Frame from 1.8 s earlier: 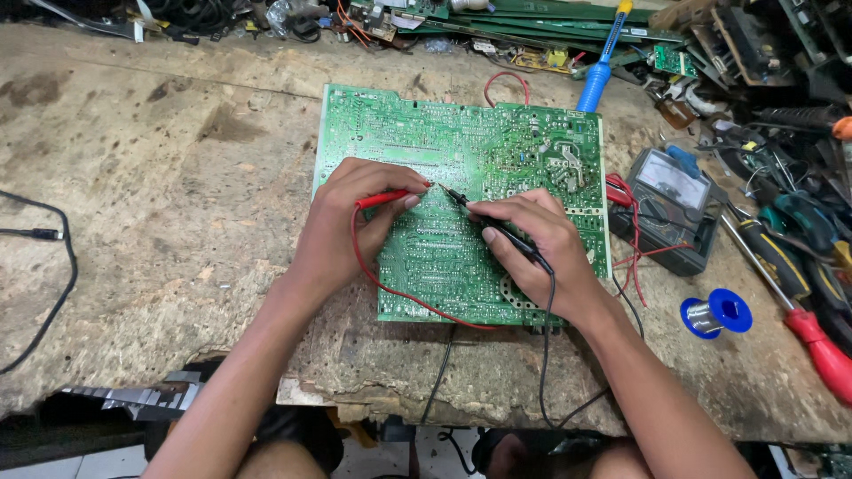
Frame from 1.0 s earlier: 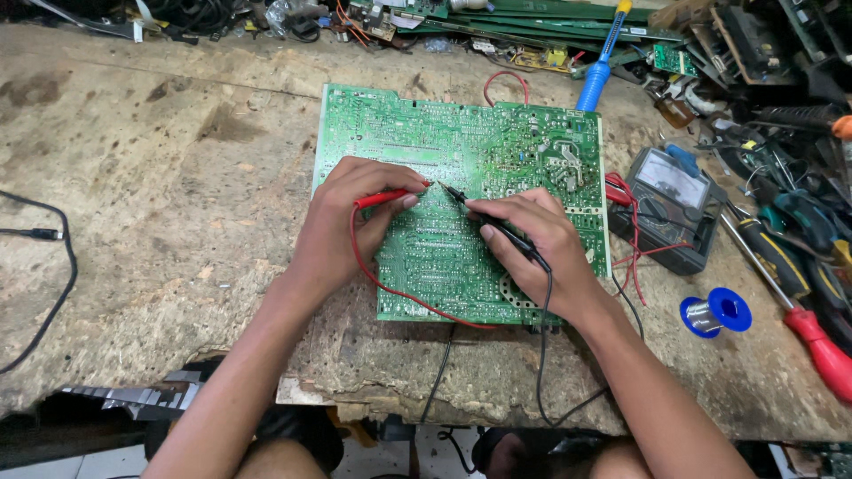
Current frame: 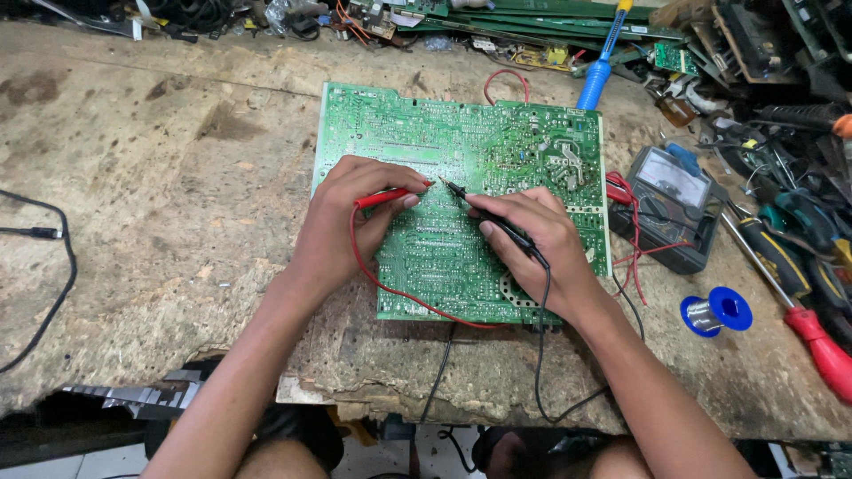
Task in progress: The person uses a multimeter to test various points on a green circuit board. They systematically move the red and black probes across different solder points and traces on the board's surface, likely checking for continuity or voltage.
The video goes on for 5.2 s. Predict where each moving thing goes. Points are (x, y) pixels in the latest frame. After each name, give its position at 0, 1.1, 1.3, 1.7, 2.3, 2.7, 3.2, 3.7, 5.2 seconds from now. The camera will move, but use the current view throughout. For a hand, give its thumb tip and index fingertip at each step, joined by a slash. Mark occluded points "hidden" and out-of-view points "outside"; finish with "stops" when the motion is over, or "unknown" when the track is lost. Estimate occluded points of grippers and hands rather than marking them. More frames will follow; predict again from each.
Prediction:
black multimeter probe: (495, 221) (498, 220) (498, 220) (497, 220) (498, 221) (504, 220) (507, 220) (507, 220) (520, 221)
right hand: (483, 222)/(466, 197) (488, 220)/(473, 198) (487, 220)/(473, 199) (488, 224)/(473, 203) (488, 223)/(474, 204) (497, 220)/(483, 206) (500, 217)/(486, 204) (499, 217)/(485, 205) (509, 217)/(496, 205)

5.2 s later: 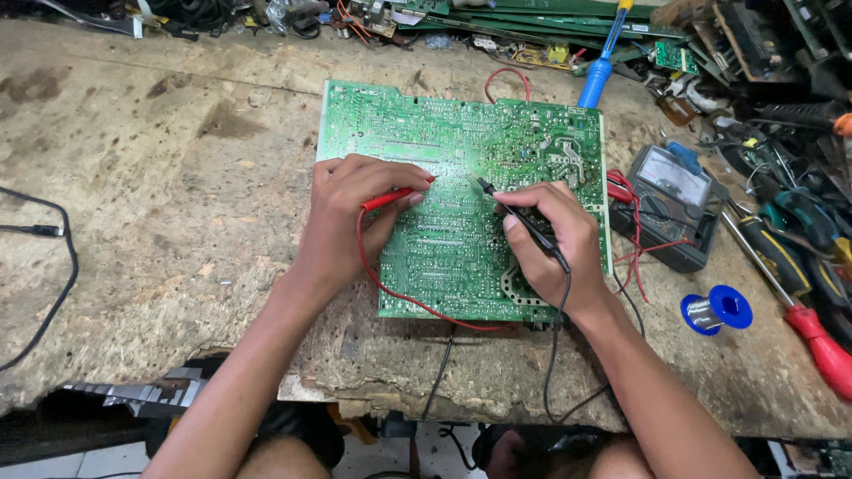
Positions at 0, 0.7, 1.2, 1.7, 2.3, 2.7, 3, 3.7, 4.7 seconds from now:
red multimeter probe: (397, 193) (396, 191) (395, 197) (390, 161) (395, 192) (380, 192) (384, 204) stops
black multimeter probe: (522, 220) (518, 224) (524, 224) (521, 214) (513, 195) (510, 191) (509, 200) (505, 204) (498, 203)
left hand: (422, 194)/(429, 193) (423, 196)/(427, 188) (424, 205)/(430, 196) (418, 161)/(424, 157) (414, 187)/(424, 177) (400, 188)/(412, 177) (402, 199)/(413, 188) stops
right hand: (511, 216)/(497, 204) (501, 222)/(499, 210) (506, 220)/(500, 208) (507, 209)/(504, 191) (486, 189)/(488, 165) (478, 185)/(476, 170) (478, 192)/(475, 179) (474, 198)/(469, 186) (472, 199)/(468, 187)

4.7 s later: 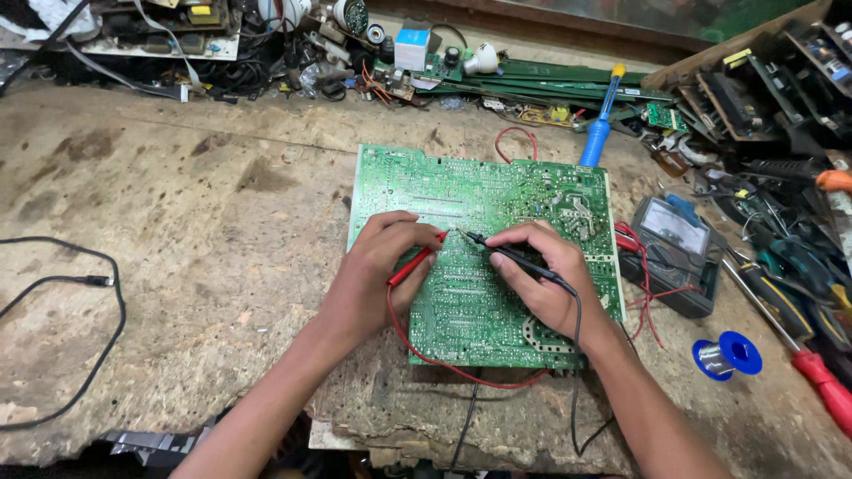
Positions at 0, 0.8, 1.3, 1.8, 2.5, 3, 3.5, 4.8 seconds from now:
red multimeter probe: (415, 261) (418, 257) (415, 257) (416, 260) (412, 253) (402, 254) (400, 249) (410, 247)
left hand: (432, 259)/(440, 249) (434, 255)/(444, 246) (434, 256)/(441, 247) (433, 257)/(443, 249) (426, 251)/(433, 238) (422, 253)/(421, 240) (422, 252)/(423, 242) (430, 253)/(434, 239)

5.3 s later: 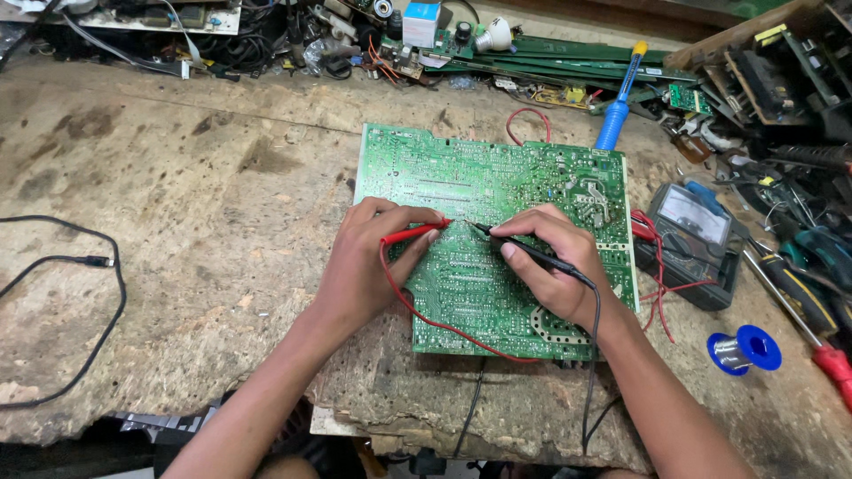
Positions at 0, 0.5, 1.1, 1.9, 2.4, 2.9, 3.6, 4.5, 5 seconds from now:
black multimeter probe: (532, 253) (541, 246) (535, 250) (544, 253) (545, 250) (548, 252) (550, 252) (585, 236) (578, 250)
right hand: (507, 243)/(497, 235) (512, 237)/(505, 229) (509, 241)/(501, 233) (512, 241)/(507, 234) (516, 241)/(509, 234) (517, 246)/(510, 238) (519, 244)/(511, 237) (548, 223)/(543, 215) (536, 235)/(539, 232)

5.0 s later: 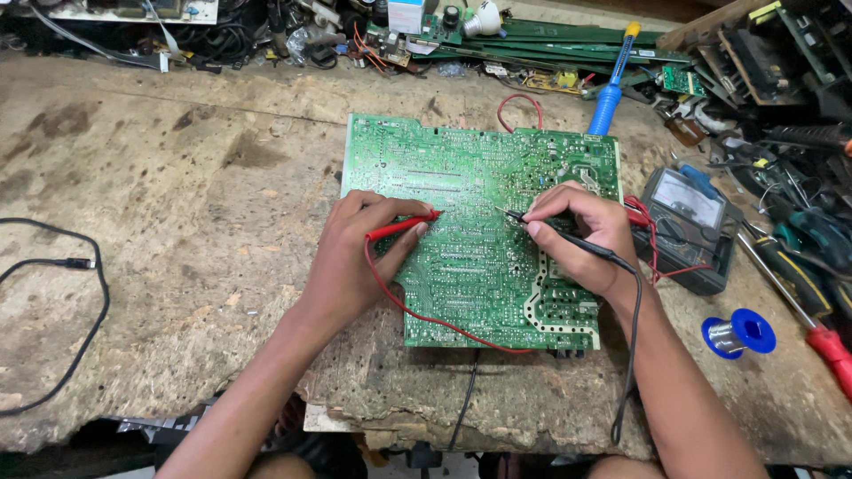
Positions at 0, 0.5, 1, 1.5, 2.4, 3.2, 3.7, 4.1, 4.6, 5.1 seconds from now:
black multimeter probe: (570, 238) (568, 238) (568, 246) (569, 242) (567, 242) (561, 240) (556, 243) stops
right hand: (527, 224)/(531, 221) (527, 222)/(532, 222) (524, 230)/(527, 231) (526, 227)/(530, 227) (526, 226)/(529, 227) (524, 224)/(524, 223) (519, 228)/(517, 226) stops

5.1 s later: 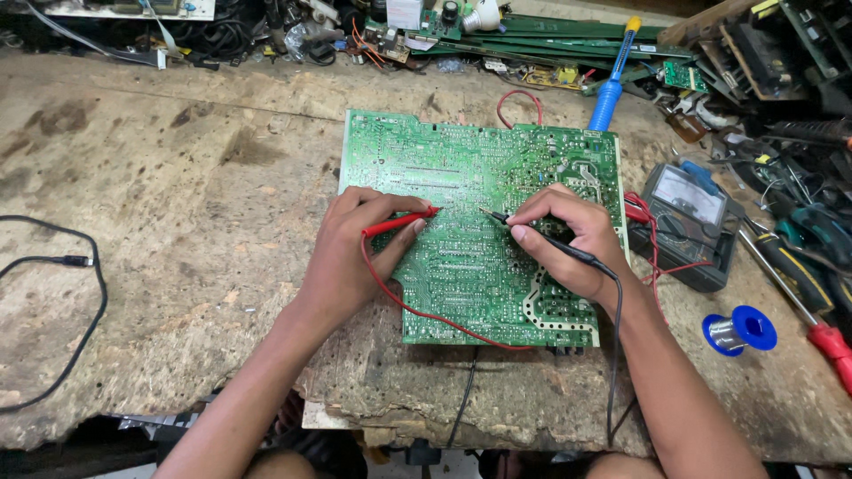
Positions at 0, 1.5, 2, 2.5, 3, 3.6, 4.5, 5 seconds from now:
black multimeter probe: (554, 241) (545, 245) (535, 248) (538, 256) (539, 254) (526, 260) (527, 258) (515, 251)
right hand: (514, 227)/(514, 226) (508, 230)/(499, 223) (499, 238)/(489, 229) (503, 249)/(493, 242) (504, 247)/(496, 242) (491, 253)/(481, 245) (491, 246)/(480, 240) (490, 253)/(477, 234)

